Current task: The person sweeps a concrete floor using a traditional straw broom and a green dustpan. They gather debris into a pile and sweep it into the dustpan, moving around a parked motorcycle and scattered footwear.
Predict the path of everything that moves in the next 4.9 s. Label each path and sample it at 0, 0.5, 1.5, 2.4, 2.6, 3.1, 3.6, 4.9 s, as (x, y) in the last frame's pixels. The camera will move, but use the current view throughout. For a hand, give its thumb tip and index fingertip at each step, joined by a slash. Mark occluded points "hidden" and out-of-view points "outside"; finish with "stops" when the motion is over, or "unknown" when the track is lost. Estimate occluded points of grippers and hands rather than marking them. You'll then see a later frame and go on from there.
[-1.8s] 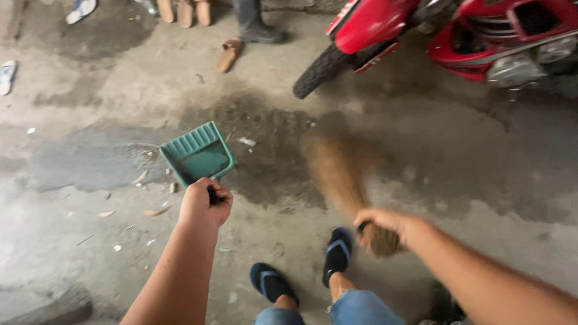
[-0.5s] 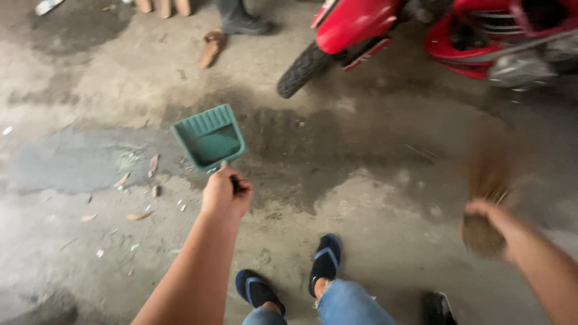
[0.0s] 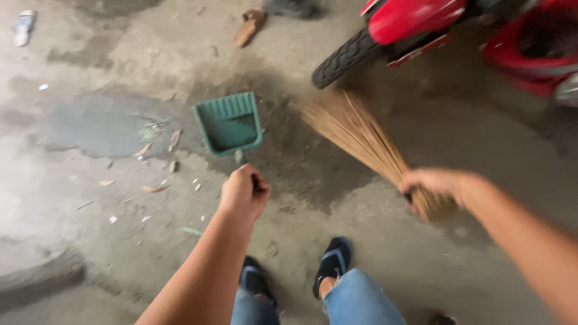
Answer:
straw broom: (379, 158) (351, 196) (186, 172) (267, 176) (340, 167) (336, 172) (271, 184) (249, 168)
green long-handled dustpan: (229, 125) (187, 147) (122, 193) (149, 199) (164, 185) (171, 185) (178, 173) (150, 143)
left hand: (256, 170)/(251, 174) (212, 185)/(207, 187) (157, 218)/(154, 221) (182, 217)/(177, 221) (190, 212)/(188, 217) (196, 206)/(194, 209) (203, 195)/(202, 200) (180, 165)/(178, 168)
right hand: (406, 188)/(413, 199) (330, 210)/(330, 222) (208, 178)/(208, 192) (306, 204)/(306, 212) (335, 188)/(337, 196) (374, 196)/(371, 208) (297, 202)/(298, 213) (274, 184)/(277, 199)

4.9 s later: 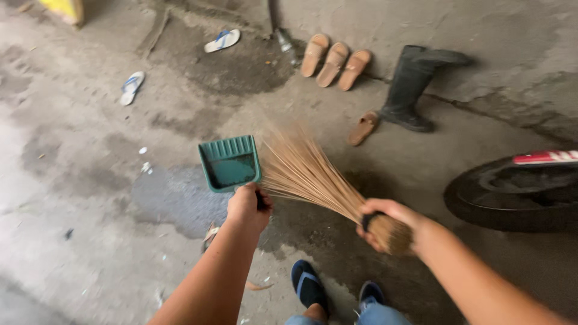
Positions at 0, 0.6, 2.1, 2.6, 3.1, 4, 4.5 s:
straw broom: (334, 191) (402, 178) (432, 95) (359, 65) (337, 48) (330, 43) (343, 39)
green long-handled dustpan: (230, 163) (297, 135) (324, 108) (263, 103) (280, 90) (267, 83) (267, 83)
left hand: (254, 185)/(254, 188) (312, 156)/(311, 159) (318, 102)/(316, 107) (286, 86)/(291, 96) (262, 75)/(277, 87) (344, 32)/(335, 9) (367, 18)/outside
right hand: (362, 207)/(361, 221) (415, 187)/(409, 205) (464, 75)/(440, 101) (378, 30)/(359, 45) (348, 2)/(332, 31) (352, 14)/(349, 29) (394, 78)/(397, 83)

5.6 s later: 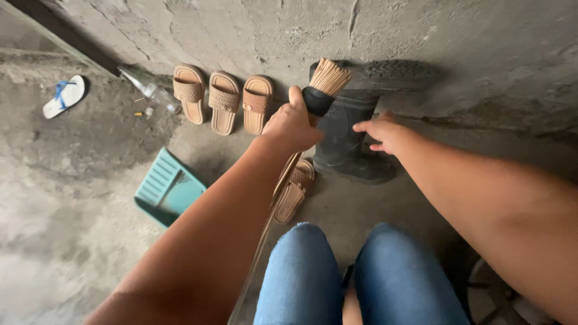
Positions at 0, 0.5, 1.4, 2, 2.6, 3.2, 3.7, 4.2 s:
straw broom: (285, 176) (277, 160) (260, 157) (263, 156) (271, 149) (265, 171) (268, 214) (378, 294)
stacked pair of black rubber boots: (350, 119) (352, 123) (454, 169) stops
brown slide sandal: (294, 191) (294, 191) (294, 191) (294, 191) (291, 171) (286, 139) outside outside
left hand: (318, 135)/(296, 100) (313, 118)/(286, 78) (293, 118)/(266, 79) (291, 122)/(271, 82) (303, 101)/(284, 59) (296, 125)/(277, 88) (332, 194)/(314, 145) (370, 319)/(405, 277)
right hand: (355, 129)/(375, 117) (363, 119)/(373, 109) (386, 141)/(389, 142) (296, 163)/(299, 159) (297, 170)/(305, 157) (302, 134)/(315, 133) (371, 154)/(337, 211) (449, 314)/outside

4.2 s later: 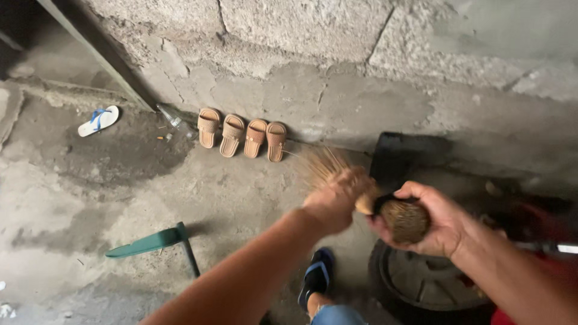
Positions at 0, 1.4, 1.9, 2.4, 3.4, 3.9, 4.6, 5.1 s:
straw broom: (357, 191) (313, 310) (266, 275) (272, 247) (288, 249) (369, 311) (220, 297) outside
green long-handled dustpan: (147, 244) (147, 244) (147, 244) (186, 196) (186, 232) outside outside outside
left hand: (352, 211)/(373, 178) (223, 304)/(225, 293) (220, 299)/(221, 294) (241, 266)/(230, 265) (241, 286)/(224, 288) outside outside outside
right hand: (398, 194)/(376, 210) outside outside outside/(302, 313) (313, 313)/(322, 306) outside outside outside

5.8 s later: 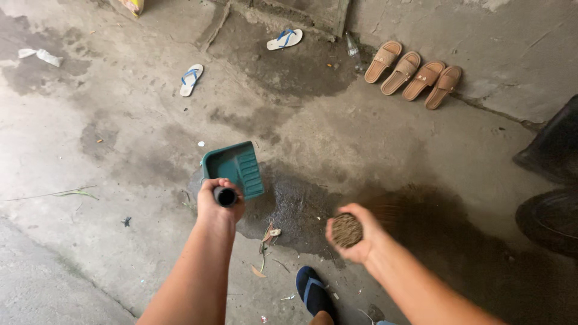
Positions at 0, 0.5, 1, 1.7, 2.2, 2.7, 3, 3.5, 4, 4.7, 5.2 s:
straw broom: (354, 221) (396, 134) (325, 92) (335, 56) (261, 10) (252, 12) (236, 22) (213, 33) (215, 31) outside (219, 18)
green long-handled dustpan: (234, 171) (218, 141) (217, 101) (199, 48) (180, 20) (180, 13) (155, 21) (142, 23) (124, 29) (138, 13) (103, 0)
white flip-flop with blue straps: (284, 39) (284, 39) (284, 39) (284, 39) (284, 39) (284, 39) outside outside outside outside outside
left hand: (221, 178)/(219, 180) (203, 144)/(209, 146) (197, 110)/(198, 113) (178, 55)/(176, 55) (174, 27)/(172, 29) (164, 22)/(161, 23) (147, 24)/(145, 24) (129, 28)/(128, 28) (109, 33)/(107, 32) (115, 16)/(116, 17) (101, 6)/(100, 7)
right hand: (340, 208)/(337, 217) (408, 146)/(403, 161) (323, 98)/(328, 107) (336, 30)/(328, 34) (260, 2)/(266, 18) (239, 10)/(243, 27) (247, 29)/(259, 46) (212, 48)/(221, 60) (199, 28)/(209, 46) outside (229, 28)/(238, 41)

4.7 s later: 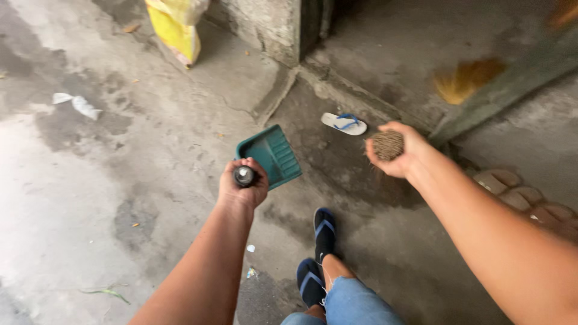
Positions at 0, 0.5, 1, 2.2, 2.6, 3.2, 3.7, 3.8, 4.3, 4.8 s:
straw broom: (387, 155) (374, 197) (315, 135) (263, 125) (294, 157) (340, 229) (309, 235) (310, 238) (243, 224) (260, 279)
green long-handled dustpan: (269, 157) (232, 136) (227, 121) (147, 106) (163, 110) (228, 136) (225, 154) (199, 156) (127, 153) (116, 159)
white flip-flop with blue straps: (344, 124) (287, 123) hidden (231, 127) stops
left hand: (242, 160)/(242, 163) (228, 144)/(227, 145) (209, 124)/(209, 125) (138, 111)/(139, 109) (153, 115)/(154, 113) (211, 131)/(211, 131) (194, 150)/(193, 151) (170, 150)/(170, 151) (104, 153)/(103, 154) (102, 157)/(103, 158)
right hand: (379, 123)/(372, 135) (393, 228)/(400, 244) (294, 131)/(297, 142) (253, 152)/(262, 162) (304, 195)/(303, 208) (355, 285)/(347, 295) (305, 267)/(307, 278) (316, 283)/(317, 290) (240, 235)/(245, 244) (248, 276)/(249, 283)

